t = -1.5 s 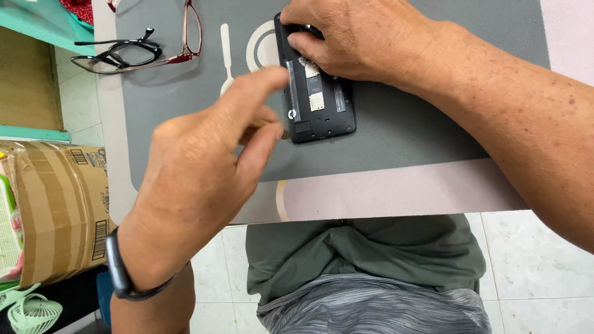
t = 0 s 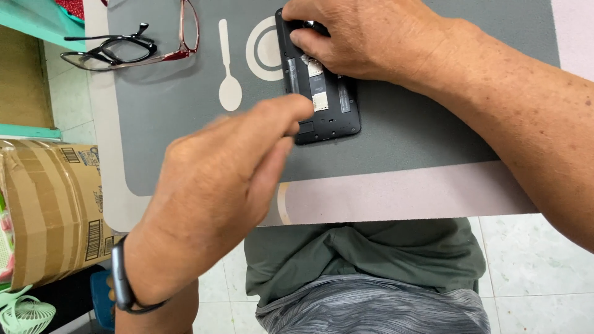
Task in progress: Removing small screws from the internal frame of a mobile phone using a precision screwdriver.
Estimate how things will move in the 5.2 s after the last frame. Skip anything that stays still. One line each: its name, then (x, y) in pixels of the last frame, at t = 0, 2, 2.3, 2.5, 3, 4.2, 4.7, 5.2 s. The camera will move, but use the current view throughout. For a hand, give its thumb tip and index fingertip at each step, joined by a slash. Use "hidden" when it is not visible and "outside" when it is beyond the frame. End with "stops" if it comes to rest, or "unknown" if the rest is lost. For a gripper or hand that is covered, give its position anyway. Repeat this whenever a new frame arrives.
gold precision screwdriver: hidden hidden hidden (260, 143) (275, 137) (288, 140) hidden hidden
left hand: (274, 137)/(301, 108) (251, 155)/(278, 114) (268, 122)/(256, 118) (244, 145)/(271, 118) (256, 146)/(288, 114) (272, 141)/(304, 108) (276, 146)/(321, 108) (294, 118)/(299, 97)
right hand: (303, 30)/(314, 34) (297, 257)/(297, 254) outside (275, 13)/outside (288, 16)/(283, 17) (288, 15)/(281, 19) (290, 16)/(283, 20) (290, 14)/(280, 16)

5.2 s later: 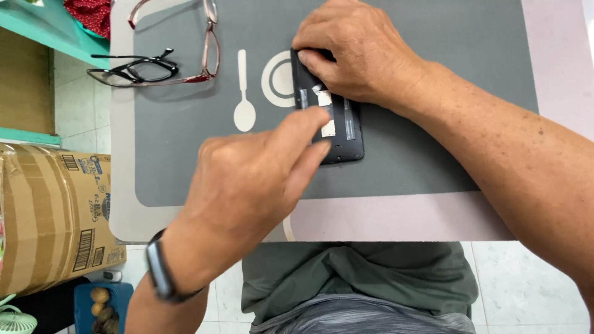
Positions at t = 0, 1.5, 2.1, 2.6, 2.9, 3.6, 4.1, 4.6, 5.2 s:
gold precision screwdriver: hidden hidden (318, 155) (311, 153) (307, 153) hidden hidden (307, 151) (314, 155)
left hand: (314, 143)/(320, 125) (303, 166)/(352, 137) (304, 143)/(325, 116) (309, 163)/(355, 136) (319, 155)/(321, 124) (325, 152)/(347, 116) (312, 150)/(340, 114) (327, 146)/(333, 112) (308, 157)/(308, 152)
right hand: (309, 50)/(300, 50) (312, 50)/(307, 58) (311, 51)/(306, 58) (312, 52)/(311, 61) stops

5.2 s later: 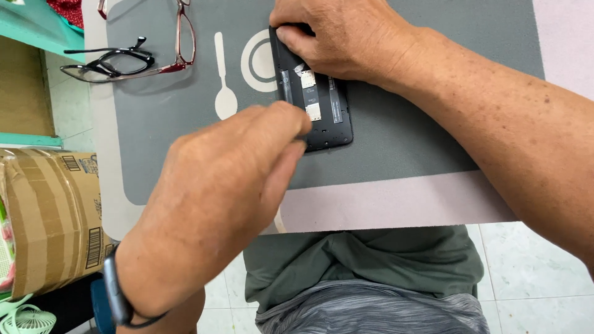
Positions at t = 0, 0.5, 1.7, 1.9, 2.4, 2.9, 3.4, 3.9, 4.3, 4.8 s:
gold precision screwdriver: (291, 143) (298, 146) hidden hidden (281, 110) (289, 116) (285, 134) (285, 130) (285, 127) (292, 134)
left hand: (288, 145)/(286, 140) (307, 146)/(317, 101) (302, 120)/(331, 101) (333, 85)/(331, 53) (296, 111)/(315, 65) (306, 128)/(309, 85) (285, 136)/(310, 109) (294, 104)/(299, 74) (292, 130)/(287, 94) (298, 140)/(285, 96)
right hand: (289, 28)/(291, 40) (290, 29)/(292, 40) (296, 27)/(297, 37) (293, 28)/(304, 41) (299, 32)/(307, 41) (287, 27)/(278, 29) (285, 29)/(269, 25) (279, 27)/(269, 24) (288, 23)/(279, 23) (293, 23)/(287, 28)

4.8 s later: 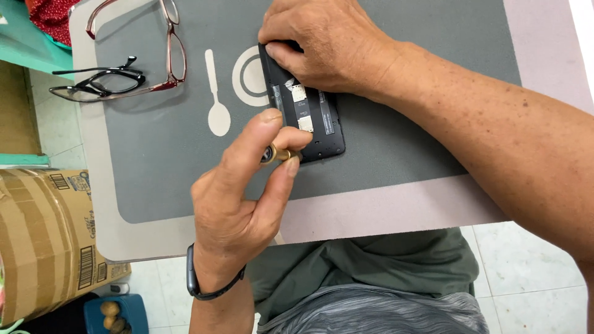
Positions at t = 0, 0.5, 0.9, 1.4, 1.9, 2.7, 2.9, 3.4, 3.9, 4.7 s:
gold precision screwdriver: (280, 154) (274, 159) (279, 165) (272, 160) (274, 157) (288, 156) (293, 152) (297, 150) (292, 146) (290, 156)
left hand: (287, 158)/(271, 119) (280, 157)/(260, 122) (281, 166)/(273, 129) (274, 161)/(264, 120) (275, 156)/(260, 115) (292, 157)/(279, 119) (305, 139)/(299, 114) (317, 139)/(306, 112) (314, 143)/(303, 104) (312, 141)/(300, 110)
right hand: (277, 44)/(272, 48) (277, 45)/(284, 53) (278, 46)/(283, 56) (275, 46)/(283, 56) (276, 47)/(283, 57) (275, 47)/(285, 58) (278, 48)/(287, 58) (278, 48)/(293, 59) (279, 48)/(292, 58) (280, 47)/(282, 54)

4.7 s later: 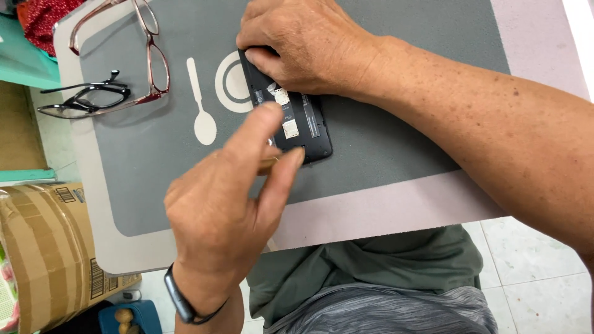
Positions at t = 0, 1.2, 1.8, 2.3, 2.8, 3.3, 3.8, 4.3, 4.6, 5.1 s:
gold precision screwdriver: (267, 164) (279, 143) (265, 162) (264, 158) (292, 157) (277, 155) (276, 150) (274, 146) (273, 144) (287, 155)
left hand: (290, 146)/(272, 116) (295, 146)/(266, 121) (293, 129)/(253, 109) (284, 130)/(263, 114) (318, 142)/(303, 107) (293, 140)/(294, 105) (298, 168)/(338, 137) (292, 160)/(339, 140) (299, 136)/(290, 87) (292, 149)/(306, 111)
right hand: (258, 49)/(261, 56) (259, 48)/(267, 56) (255, 48)/(265, 56) (258, 48)/(266, 55) (259, 50)/(264, 56) (260, 48)/(269, 56) (261, 48)/(272, 56) (261, 51)/(266, 56) (267, 52)/(280, 57) (263, 50)/(270, 57)

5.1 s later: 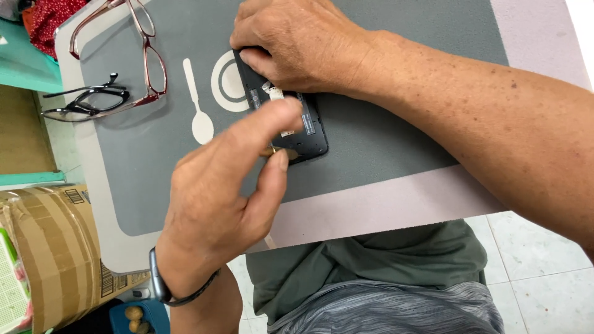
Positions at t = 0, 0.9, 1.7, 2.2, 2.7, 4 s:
left hand: (277, 145)/(288, 108) (304, 149)/(303, 121) (290, 151)/(285, 118) (296, 143)/(285, 105) (292, 164)/(317, 139) (276, 149)/(295, 121)

